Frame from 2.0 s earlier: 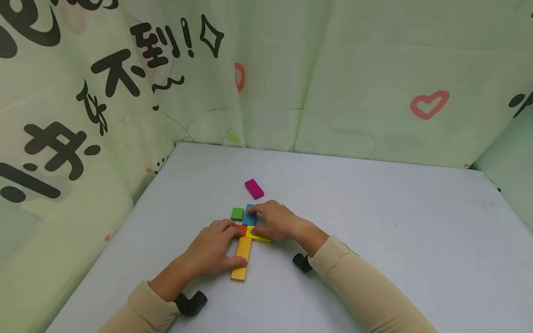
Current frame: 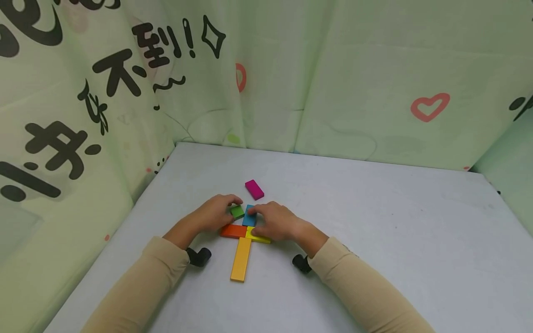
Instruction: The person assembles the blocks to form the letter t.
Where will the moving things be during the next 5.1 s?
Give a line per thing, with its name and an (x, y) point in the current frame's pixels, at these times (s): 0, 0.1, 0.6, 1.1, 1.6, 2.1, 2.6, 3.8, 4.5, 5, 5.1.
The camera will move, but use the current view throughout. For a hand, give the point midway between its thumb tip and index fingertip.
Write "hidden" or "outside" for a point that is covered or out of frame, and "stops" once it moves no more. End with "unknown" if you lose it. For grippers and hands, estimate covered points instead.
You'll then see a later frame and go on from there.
green square block: (237, 212) (237, 212) (234, 210) (226, 218) (230, 235) (235, 255) (234, 267) (236, 294) stops
left hand: (246, 210) (247, 210) (244, 208) (236, 216) (239, 235) (244, 253) (244, 266) (246, 291) stops

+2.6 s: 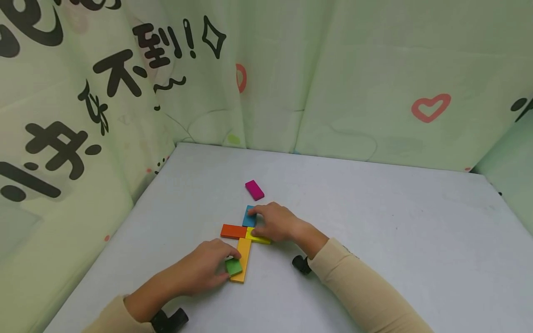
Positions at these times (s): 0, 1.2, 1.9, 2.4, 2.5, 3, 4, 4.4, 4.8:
green square block: (234, 267) (236, 295) (236, 293) (237, 294) stops
left hand: (244, 267) (246, 292) (246, 291) (247, 292) (247, 292) (248, 295) (249, 297) stops

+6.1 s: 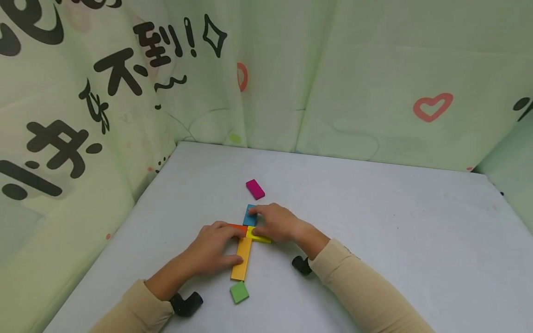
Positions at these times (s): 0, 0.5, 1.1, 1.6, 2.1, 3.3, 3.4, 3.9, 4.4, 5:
magenta rectangular block: (256, 190) (256, 190) (256, 190) (255, 189) (257, 190) (261, 192) (262, 193) (268, 200) stops
right hand: (258, 221) (258, 222) (261, 210) (266, 203) (271, 202) (275, 191) (276, 192) (283, 200) (277, 199) (277, 199)

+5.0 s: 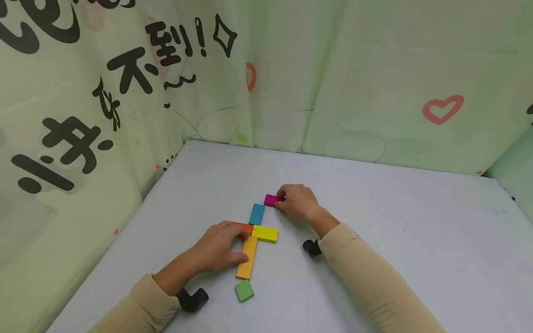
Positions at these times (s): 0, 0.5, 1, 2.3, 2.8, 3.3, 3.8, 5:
magenta rectangular block: (272, 201) (273, 201) (273, 201) (275, 209) (275, 217) (274, 224) (274, 233) (270, 250)
right hand: (284, 200) (284, 200) (284, 200) (283, 209) (282, 218) (282, 225) (281, 233) (278, 251)

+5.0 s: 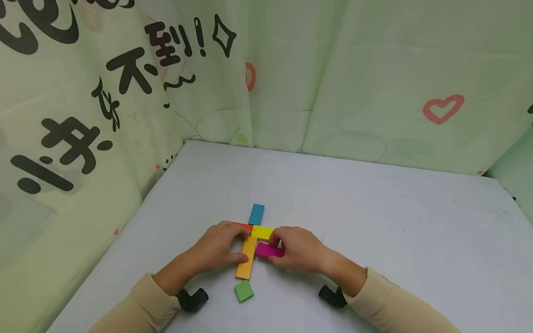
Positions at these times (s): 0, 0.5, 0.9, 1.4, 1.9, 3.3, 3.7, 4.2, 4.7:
magenta rectangular block: (270, 251) (269, 261) (270, 268) (270, 280) (268, 290) (267, 307) stops
right hand: (278, 251) (277, 261) (277, 268) (277, 279) (275, 289) (274, 304) stops

